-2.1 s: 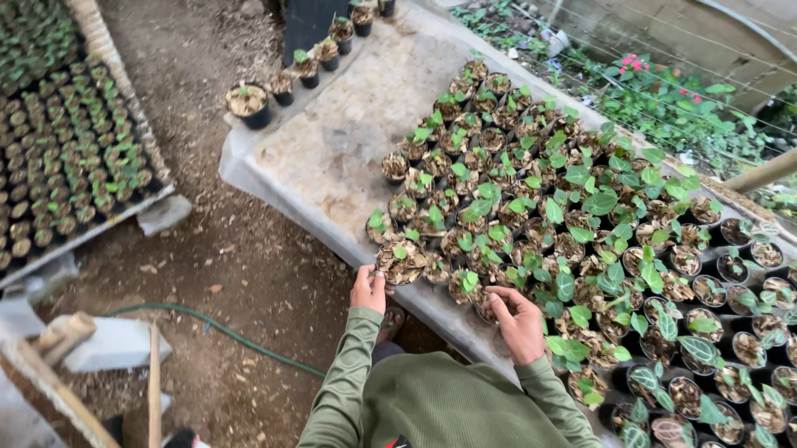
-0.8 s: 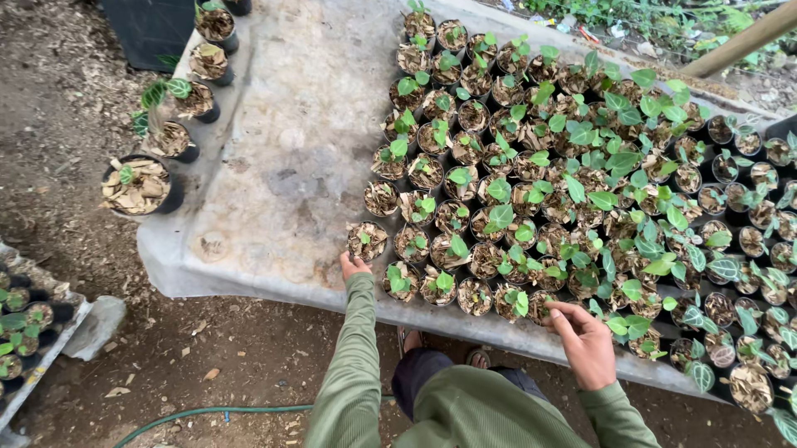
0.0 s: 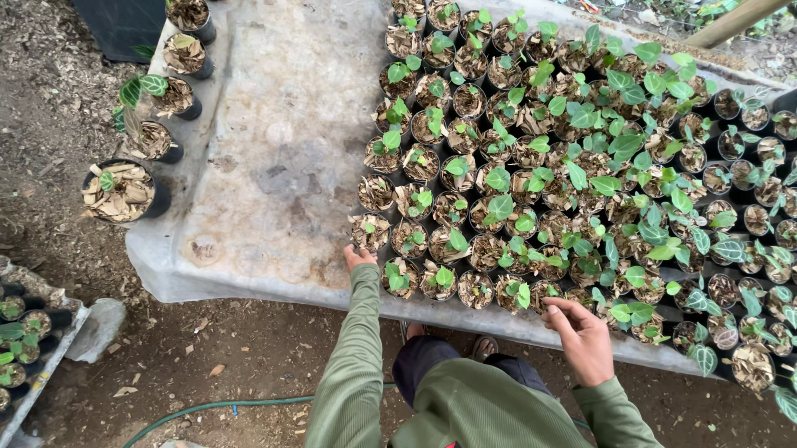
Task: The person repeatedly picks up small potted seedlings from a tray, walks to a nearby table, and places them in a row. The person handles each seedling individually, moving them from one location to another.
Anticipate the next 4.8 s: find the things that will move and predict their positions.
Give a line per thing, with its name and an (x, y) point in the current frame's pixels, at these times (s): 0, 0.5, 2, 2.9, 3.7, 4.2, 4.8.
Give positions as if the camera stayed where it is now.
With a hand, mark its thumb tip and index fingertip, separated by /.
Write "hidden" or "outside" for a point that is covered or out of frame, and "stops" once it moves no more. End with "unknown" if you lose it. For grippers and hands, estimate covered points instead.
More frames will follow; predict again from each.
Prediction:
small black pot with tiny seedling and wood chips: (370, 231) (370, 233) (439, 297) hidden hidden hidden hidden
left hand: (362, 247)/(352, 243) (365, 243)/(354, 242) (575, 341)/(574, 335) outside outside outside outside
right hand: (554, 311)/(547, 301) (551, 312)/(544, 302) (654, 379)/(644, 364) outside outside outside outside

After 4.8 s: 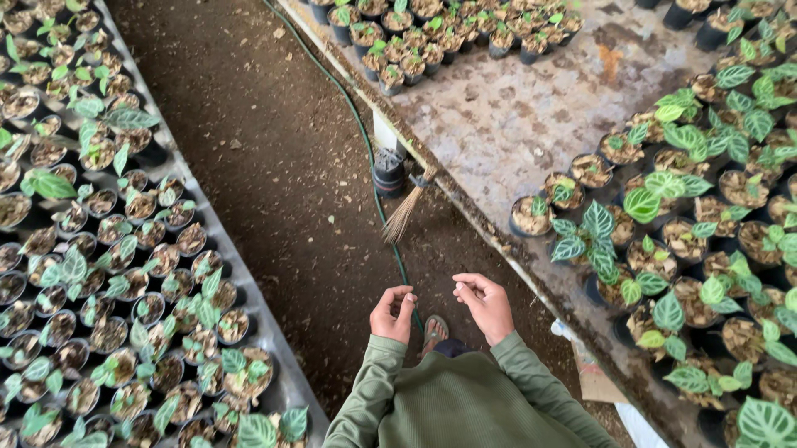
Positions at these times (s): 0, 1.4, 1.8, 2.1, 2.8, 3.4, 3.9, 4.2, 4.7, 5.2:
small black pot with three-leaf seedling: (501, 42) (501, 42) (501, 42) (501, 42) (501, 42) (501, 42) (501, 42) (516, 31) (517, 39) (504, 67)
left hand: (409, 295)/(410, 290) (425, 175)/(425, 170) (422, 170)/(423, 163) (431, 162)/(432, 154) (462, 137)/(462, 131) (483, 100)/(480, 99) (479, 114)/(477, 111) (476, 112)/(474, 112) (477, 106)/(476, 106) (466, 113)/(466, 110)
right hand: (460, 287)/(454, 279) (462, 179)/(460, 175) (459, 182)/(457, 179) (472, 164)/(468, 162) (511, 132)/(507, 134) (512, 94)/(511, 96) (515, 74)/(516, 78) (516, 71)/(520, 76) (516, 78)/(514, 83) (509, 113)/(511, 113)

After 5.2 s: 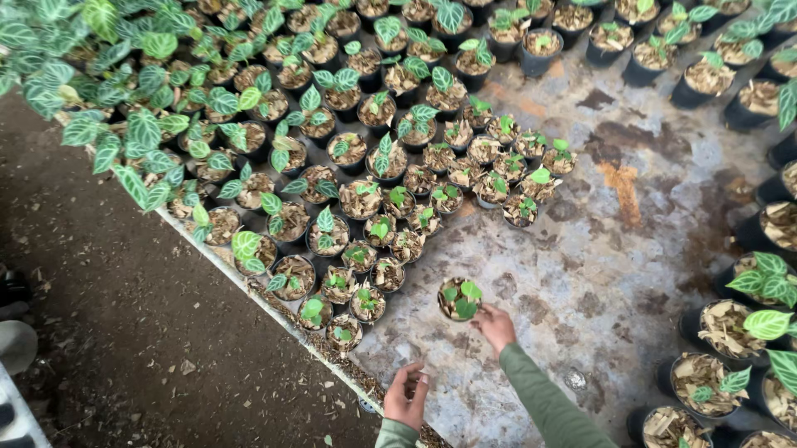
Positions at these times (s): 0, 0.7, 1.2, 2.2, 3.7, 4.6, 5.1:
small black pot with three-leaf seedling: (460, 300) (391, 419) outside outside outside hidden hidden
left hand: (424, 381)/(423, 366) (373, 431)/(364, 410) outside outside outside outside unknown
right hand: (477, 314)/(479, 303) (415, 423)/(412, 409) outside outside outside unknown

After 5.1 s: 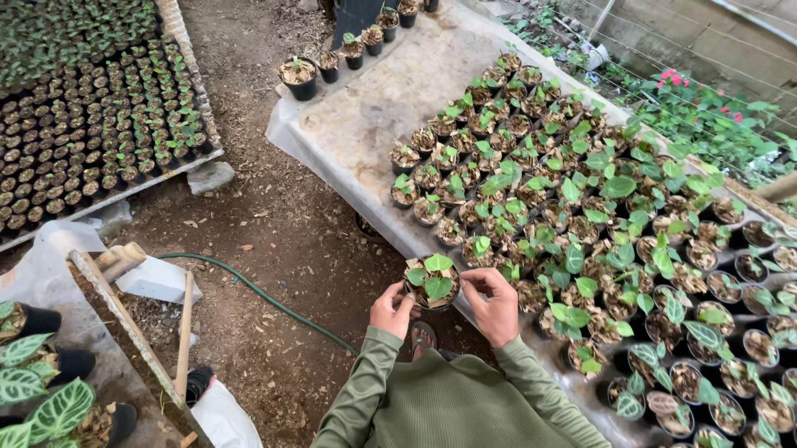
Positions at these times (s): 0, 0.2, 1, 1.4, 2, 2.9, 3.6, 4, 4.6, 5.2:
small black pot with three-leaf seedling: (432, 281) (417, 251) (381, 185) (369, 160) (373, 161) stops
left hand: (411, 295)/(409, 281) (399, 269)/(397, 258) (368, 204)/(364, 200) (361, 178)/(359, 176) (367, 177)/(364, 174) (374, 181)/(371, 178) (374, 180)/(371, 176) (375, 181)/(371, 179) (370, 203)/(372, 209) (391, 165)/(395, 168)
right hand: (464, 282)/(464, 275) (455, 250)/(454, 245) (476, 187)/(477, 183) (437, 148)/(439, 145) (442, 165)/(446, 163) (444, 167)/(447, 166) (441, 166)/(445, 164) (440, 166)/(444, 165) (424, 164)/(427, 162) (421, 168)/(423, 165)

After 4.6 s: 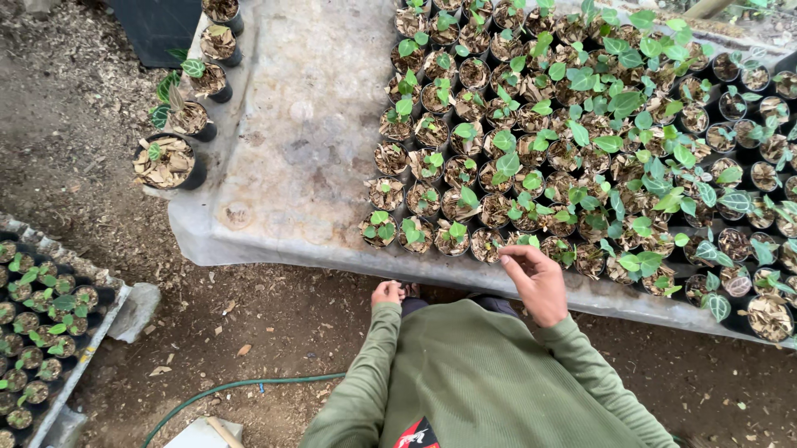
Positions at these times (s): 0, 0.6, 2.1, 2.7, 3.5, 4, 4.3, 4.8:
left hand: (395, 274)/(400, 279) (432, 257)/(435, 255) outside outside outside outside outside outside
right hand: (503, 261)/(501, 252) (508, 272)/(503, 264) outside outside outside outside outside outside

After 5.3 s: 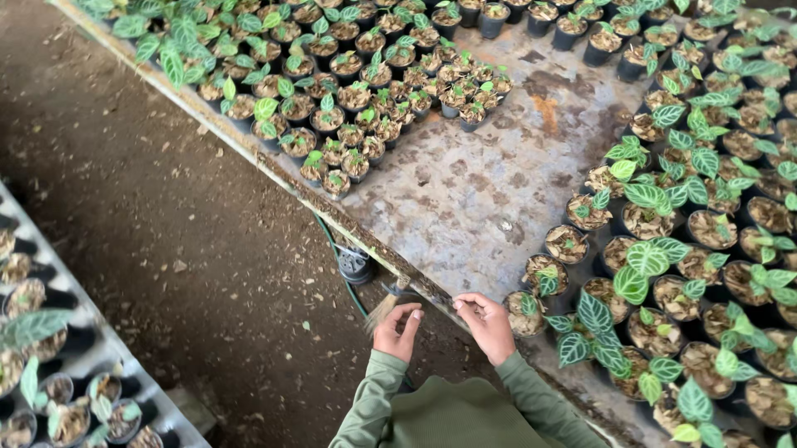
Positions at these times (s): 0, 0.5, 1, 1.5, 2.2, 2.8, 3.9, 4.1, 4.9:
small black pot with dark-leaved seedling: (472, 116) (472, 116) (472, 116) (472, 116) (472, 116) (480, 87) (458, 134) (446, 140) (346, 180)
left hand: (416, 315)/(417, 307) (387, 282)/(387, 275) (403, 246)/(401, 240) (444, 208)/(442, 203) (465, 184)/(462, 182) (462, 184)/(459, 185) (432, 202)/(428, 198) (414, 211)/(411, 208) (347, 225)/(339, 219)
right hand: (459, 307)/(456, 302) (433, 278)/(430, 274) (458, 222)/(455, 221) (487, 181)/(485, 179) (480, 140)/(484, 140) (479, 121)/(488, 123) (468, 174)/(471, 172) (459, 181)/(462, 179) (378, 208)/(378, 201)

